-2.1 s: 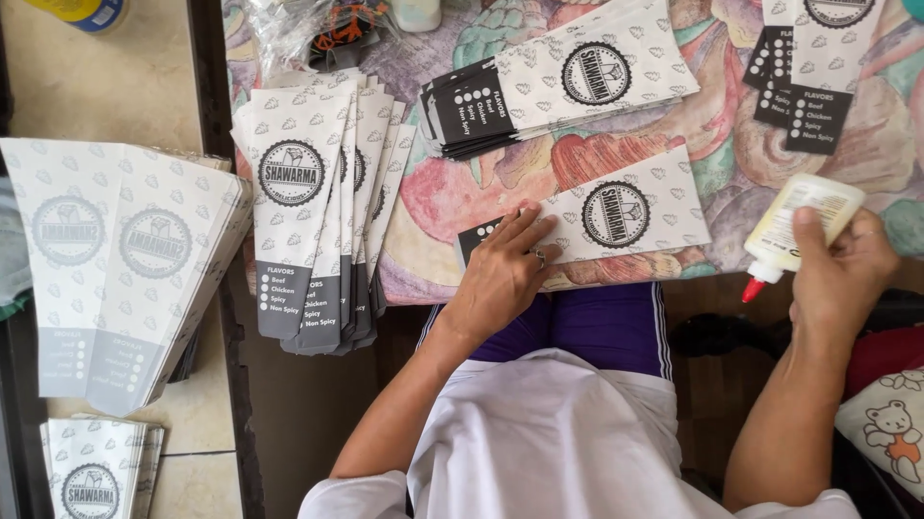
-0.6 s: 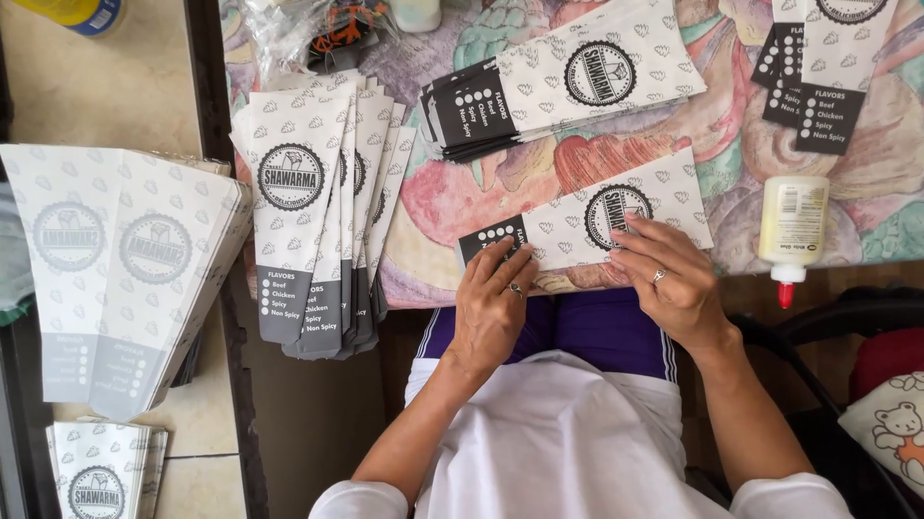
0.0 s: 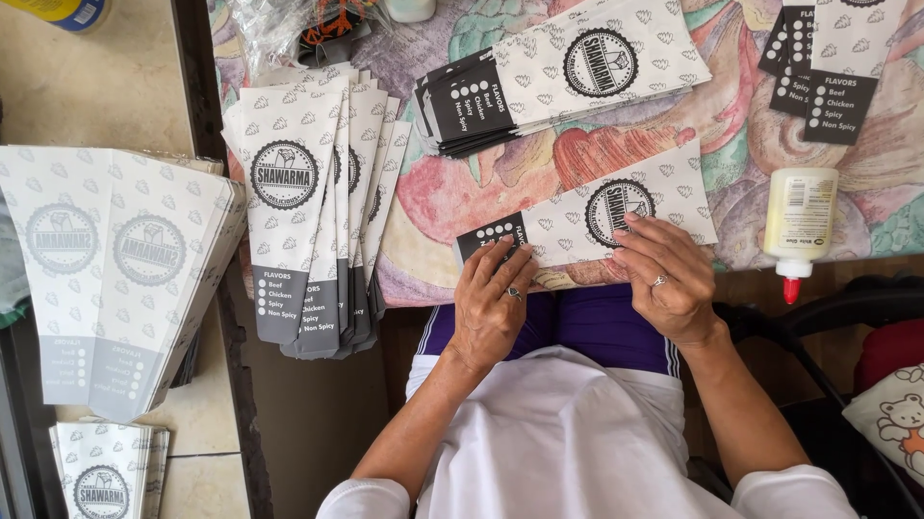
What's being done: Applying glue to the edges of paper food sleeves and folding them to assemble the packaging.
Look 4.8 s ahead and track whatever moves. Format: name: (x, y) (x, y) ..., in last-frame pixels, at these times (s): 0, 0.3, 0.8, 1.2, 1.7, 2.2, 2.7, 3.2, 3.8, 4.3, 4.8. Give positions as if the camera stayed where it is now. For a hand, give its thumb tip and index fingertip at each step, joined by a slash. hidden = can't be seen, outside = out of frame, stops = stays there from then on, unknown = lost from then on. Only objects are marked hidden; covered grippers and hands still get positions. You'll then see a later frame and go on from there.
white glue bottle with red tip: (800, 223) (800, 223) (800, 223) (800, 223) (800, 223) (800, 223) (800, 223) (829, 228) (770, 244) (805, 245) (620, 255)
printed shawarma paper sleeve: (593, 218) (592, 218) (595, 224) (594, 224) (597, 228) (296, 209) (287, 223) stops
printed shawarma paper sleeve: (572, 72) (572, 72) (572, 72) (572, 72) (572, 72) (567, 77) (582, 216) stops
left hand: (536, 270)/(535, 263) (547, 265)/(558, 250) (573, 249)/(571, 200) (481, 274)/(463, 225) (574, 282)/(570, 248) (285, 259)/(253, 243) (518, 255)/(518, 236) (524, 256)/(533, 243) (534, 230)/(519, 233) (529, 219)/(512, 227) (526, 215)/(512, 219)
right hand: (613, 249)/(613, 253) (585, 240)/(580, 228) (604, 263)/(650, 159) (615, 265)/(669, 154) (699, 224)/(687, 156) (591, 109)/(574, 83) (644, 241)/(648, 215) (806, 228)/(837, 216) (773, 249)/(823, 241) (805, 242)/(847, 255) (622, 261)/(656, 247)

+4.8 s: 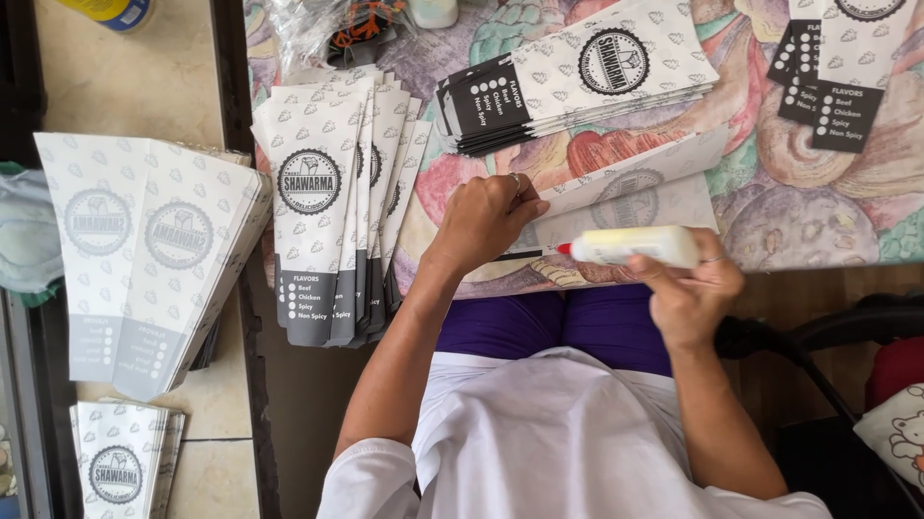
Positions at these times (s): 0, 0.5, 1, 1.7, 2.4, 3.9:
white glue bottle with red tip: (630, 248) (574, 232) (779, 218) (788, 214) stops
left hand: (539, 208)/(525, 212) (537, 207)/(532, 209) (538, 252)/(535, 247) (511, 256)/(523, 247) (508, 257)/(524, 248) (564, 229)/(570, 224)
right hand: (631, 255)/(665, 242) (588, 236)/(614, 209) (783, 190)/(806, 174) (665, 230)/(661, 232) (667, 228)/(664, 234) (595, 247)/(618, 169)

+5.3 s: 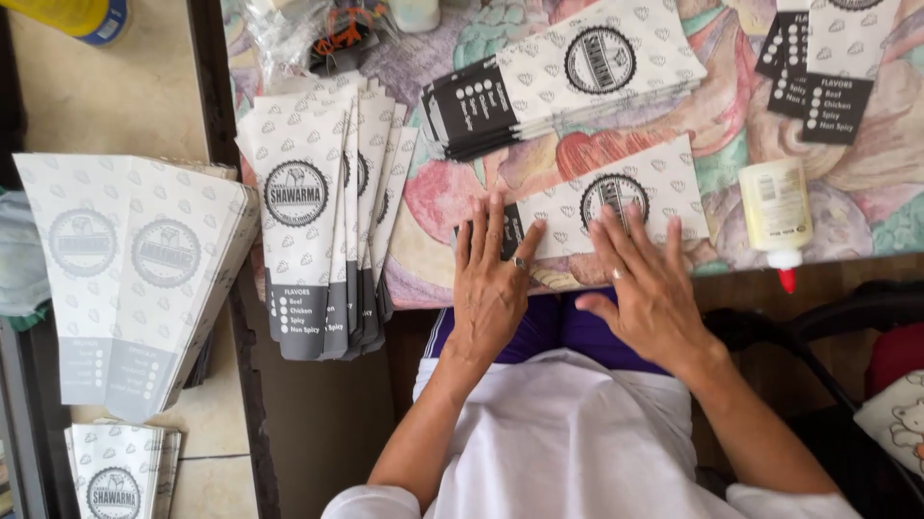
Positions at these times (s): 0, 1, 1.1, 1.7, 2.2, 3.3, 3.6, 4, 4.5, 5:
white glue bottle with red tip: (778, 215) (778, 215) (778, 215) (779, 231) (840, 233) (782, 233) (795, 235) (767, 235) (578, 244) (735, 203)
printed shawarma paper sleeve: (586, 212) (302, 217) stops
printed shawarma paper sleeve: (572, 69) (590, 182) (589, 198) (594, 200) (591, 201) (592, 200) (590, 199) (590, 201) stops
left hand: (526, 258)/(544, 224) (342, 246)/(320, 233) (403, 241)/(403, 234) (535, 244)/(541, 235) (540, 244)/(537, 226) (504, 210)/(532, 211) (526, 199)/(508, 216) (526, 194)/(509, 206) (524, 189)/(517, 197) (531, 232)/(528, 213)
right hand: (591, 298)/(617, 217) (628, 199)/(611, 196) (622, 214)/(605, 208) (763, 233)/(806, 207) (852, 238)/(880, 217) (780, 237)/(828, 228) (792, 231)/(841, 225) (762, 235)/(803, 232) (572, 256)/(603, 236) (743, 201)/(774, 177)

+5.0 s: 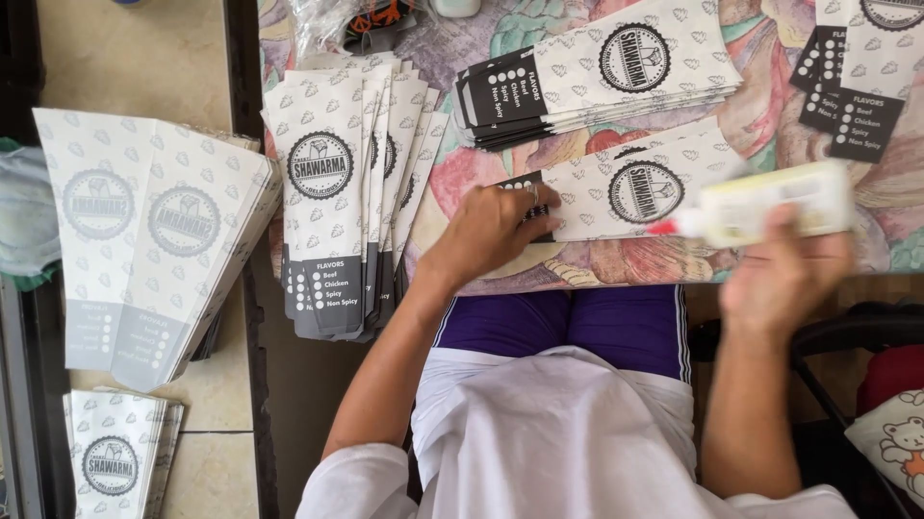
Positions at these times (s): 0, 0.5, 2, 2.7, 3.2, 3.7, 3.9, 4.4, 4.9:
white glue bottle with red tip: (762, 206) (821, 214) stops
printed shawarma paper sleeve: (616, 198) (619, 187) (621, 191) (617, 190) (618, 189) (618, 192) (619, 188) (620, 188) (605, 227)
left hand: (554, 222)/(551, 203) (553, 238)/(549, 236) (540, 237)/(569, 228) (585, 205)/(588, 165) (601, 200)/(603, 152) (495, 227)/(466, 200) (549, 229)/(548, 192) (560, 244)/(552, 205) (538, 283)/(541, 268)
right hand: (771, 205)/(803, 183) (708, 214)/(706, 214) (660, 246)/(665, 222) (612, 219)/(620, 166) (644, 185)/(698, 125) (648, 189)/(700, 124) (648, 189)/(703, 122) (576, 242)/(594, 170) (700, 148)/(740, 107)

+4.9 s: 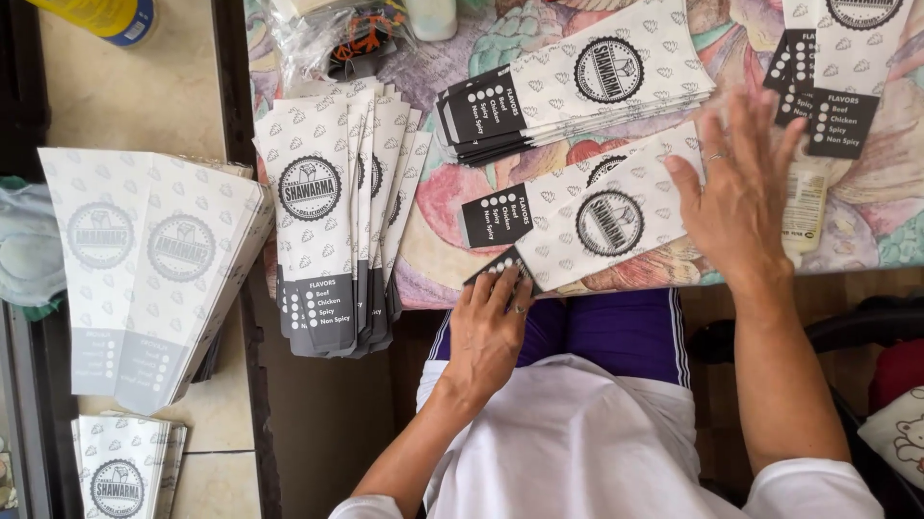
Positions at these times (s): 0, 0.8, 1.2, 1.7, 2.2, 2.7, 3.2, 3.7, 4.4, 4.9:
white glue bottle with red tip: (801, 211) (792, 219) (833, 230) (865, 235) (826, 247) (802, 241) (654, 245) (532, 246) (793, 224) (793, 231)
printed shawarma paper sleeve: (585, 236) (289, 219) stops
printed shawarma paper sleeve: (589, 192) (589, 192) (595, 208) (594, 203) (594, 210) (599, 209) (590, 210) stops
left hand: (522, 294)/(524, 280) (405, 257)/(406, 242) (514, 250)/(528, 232) (515, 236)/(504, 251) (518, 231)/(504, 226) (516, 216)/(503, 216) (512, 212)/(492, 217) (509, 211)/(499, 213) (533, 253)/(533, 249) (525, 254)/(535, 253)
right hand: (671, 156)/(708, 114) (784, 210)/(834, 179) (834, 228)/(843, 220) (903, 242)/outside (825, 251)/(881, 241) (794, 238)/(839, 244) (654, 250)/(686, 240) (535, 258)/(556, 239) (796, 203)/(817, 193) (639, 241)/(632, 240)

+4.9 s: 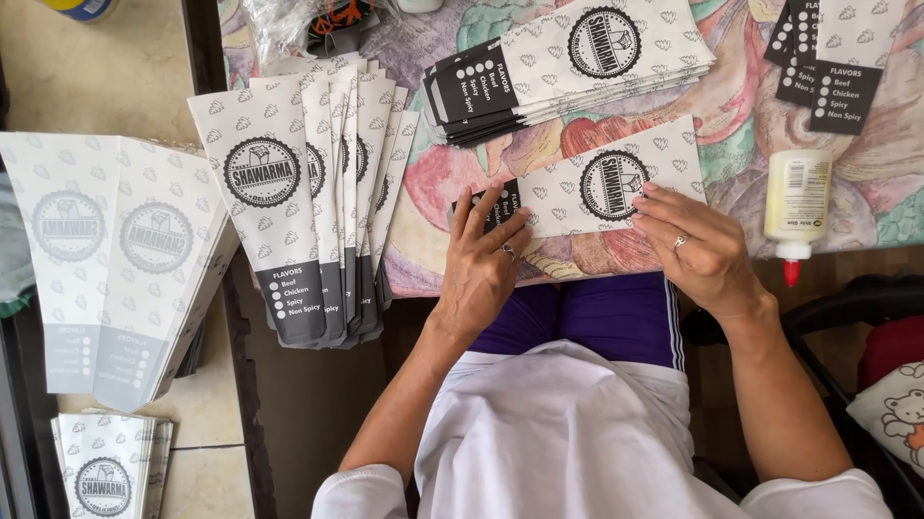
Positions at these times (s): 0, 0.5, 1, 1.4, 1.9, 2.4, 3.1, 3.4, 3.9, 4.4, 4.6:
printed shawarma paper sleeve: (588, 192) (590, 193) (590, 192) (589, 194) (590, 194) (586, 194) (589, 193) (589, 192) (590, 191) (591, 193) (575, 255)
left hand: (521, 234)/(531, 233) (515, 238)/(530, 231) (524, 243)/(539, 236) (522, 255)/(539, 244) (544, 226)/(544, 212) (562, 220)/(571, 208) (482, 231)/(454, 197) (481, 232)/(452, 197) (480, 232)/(453, 200) (585, 283)/(576, 212) (563, 281)/(566, 251)
right hand: (640, 220)/(632, 218) (638, 217)/(634, 219) (637, 219)/(636, 221) (606, 252)/(612, 232) (580, 233)/(580, 169) (581, 236)/(585, 164) (650, 170)/(706, 110) (548, 257)/(550, 175) (583, 274)/(614, 191) (689, 172)/(731, 115) (660, 98)/(667, 49)

